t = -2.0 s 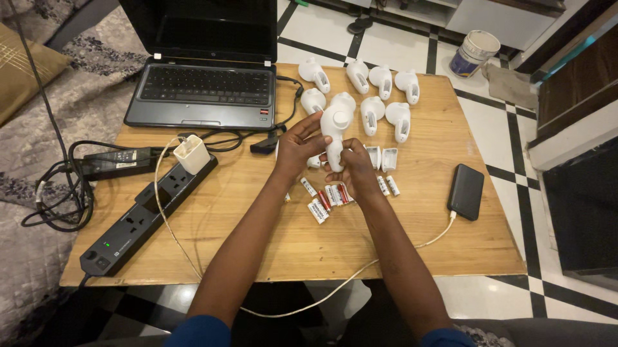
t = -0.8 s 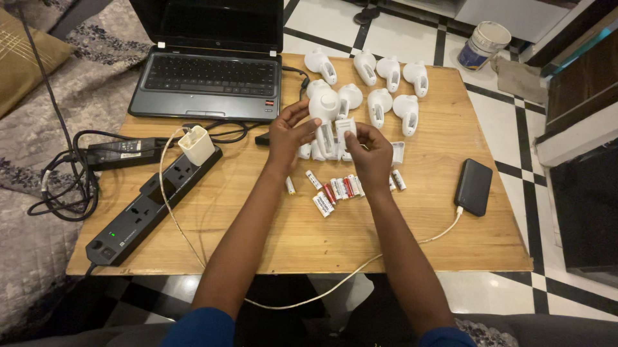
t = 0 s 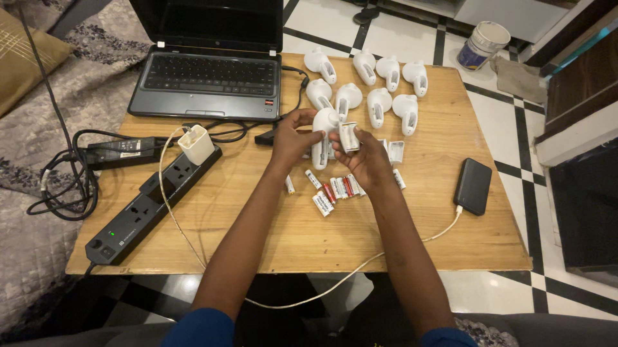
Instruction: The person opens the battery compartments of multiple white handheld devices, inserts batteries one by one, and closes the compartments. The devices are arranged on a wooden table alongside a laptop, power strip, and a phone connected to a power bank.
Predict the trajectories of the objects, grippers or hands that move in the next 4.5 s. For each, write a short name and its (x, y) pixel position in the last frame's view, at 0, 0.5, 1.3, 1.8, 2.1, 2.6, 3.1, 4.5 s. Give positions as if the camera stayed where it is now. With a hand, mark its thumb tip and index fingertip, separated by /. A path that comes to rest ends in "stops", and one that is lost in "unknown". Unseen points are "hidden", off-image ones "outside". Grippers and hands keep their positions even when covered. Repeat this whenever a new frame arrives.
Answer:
white handheld controller: (323, 134) (325, 135) (303, 130) (272, 156) (258, 170) (254, 177) (257, 169) (257, 169)
white battery holder cover: (350, 137) (354, 137) (344, 138) (328, 155) (307, 166) (296, 173) (314, 164) (345, 160)
left hand: (324, 134)/(316, 113) (329, 135)/(320, 115) (300, 127)/(290, 109) (268, 154)/(257, 138) (253, 168)/(241, 152) (250, 176)/(238, 162) (301, 169)/(290, 141) (343, 178)/(349, 143)
right hand: (358, 129)/(340, 130) (359, 131)/(349, 127) (351, 134)/(346, 133) (334, 149)/(327, 145) (311, 161)/(310, 158) (302, 169)/(301, 164) (320, 161)/(317, 155) (357, 148)/(347, 140)

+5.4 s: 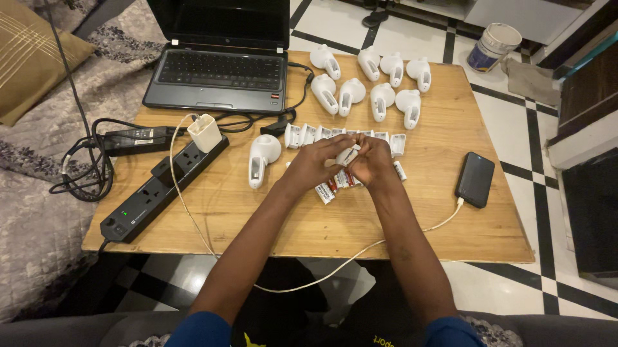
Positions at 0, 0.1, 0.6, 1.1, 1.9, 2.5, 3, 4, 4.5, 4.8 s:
white battery holder cover: (348, 155) (348, 154) (342, 150) (344, 154) (333, 140) (334, 142) (336, 142) (350, 156) (338, 141) (334, 136)
left hand: (342, 167)/(353, 139) (340, 168)/(353, 138) (343, 163)/(346, 134) (344, 168)/(348, 136) (343, 156)/(329, 125) (342, 161)/(334, 131) (344, 157)/(333, 127) (351, 172)/(352, 137) (340, 157)/(334, 121) (332, 147)/(331, 119)
right hand: (362, 149)/(354, 136) (360, 147)/(350, 134) (355, 140)/(341, 131) (356, 143)/(345, 134) (334, 140)/(338, 132) (337, 139)/(341, 137) (341, 133)/(340, 133) (363, 141)/(356, 138) (352, 137)/(346, 124) (345, 138)/(338, 122)

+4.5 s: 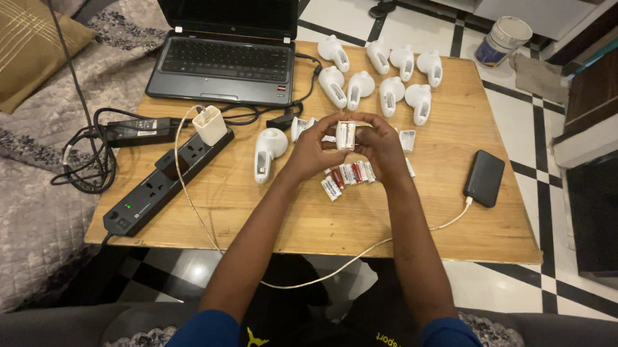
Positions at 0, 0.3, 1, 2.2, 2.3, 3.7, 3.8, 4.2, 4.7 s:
white battery holder cover: (346, 135) (342, 131) (338, 129) (338, 132) (337, 130) (338, 125) stops
left hand: (347, 152)/(343, 114) (340, 141)/(339, 113) (322, 123)/(339, 115) (329, 132)/(343, 118) stops
right hand: (361, 132)/(355, 118) (354, 133)/(347, 116) (348, 140)/(345, 123) (352, 144)/(347, 129) (350, 142)/(347, 127) (340, 141)/(347, 114) (341, 142)/(347, 116) stops

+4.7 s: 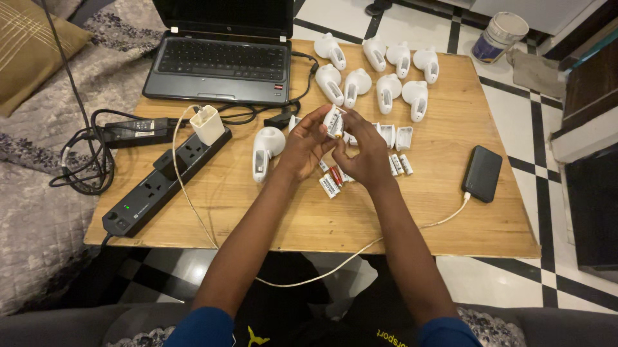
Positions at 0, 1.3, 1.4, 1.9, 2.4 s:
white battery holder cover: (334, 122) (347, 126) (354, 128) (394, 146) (387, 145)
white AA battery: (338, 124) (364, 133) (369, 138) (415, 154) (418, 159)
left hand: (323, 127)/(329, 108) (333, 129)/(339, 111) (341, 131)/(346, 113) (381, 148)/(388, 130) (378, 151)/(380, 132)
right hand: (340, 142)/(343, 115) (374, 143)/(372, 132) (377, 148)/(376, 137) (418, 165)/(414, 154) (418, 169)/(422, 164)

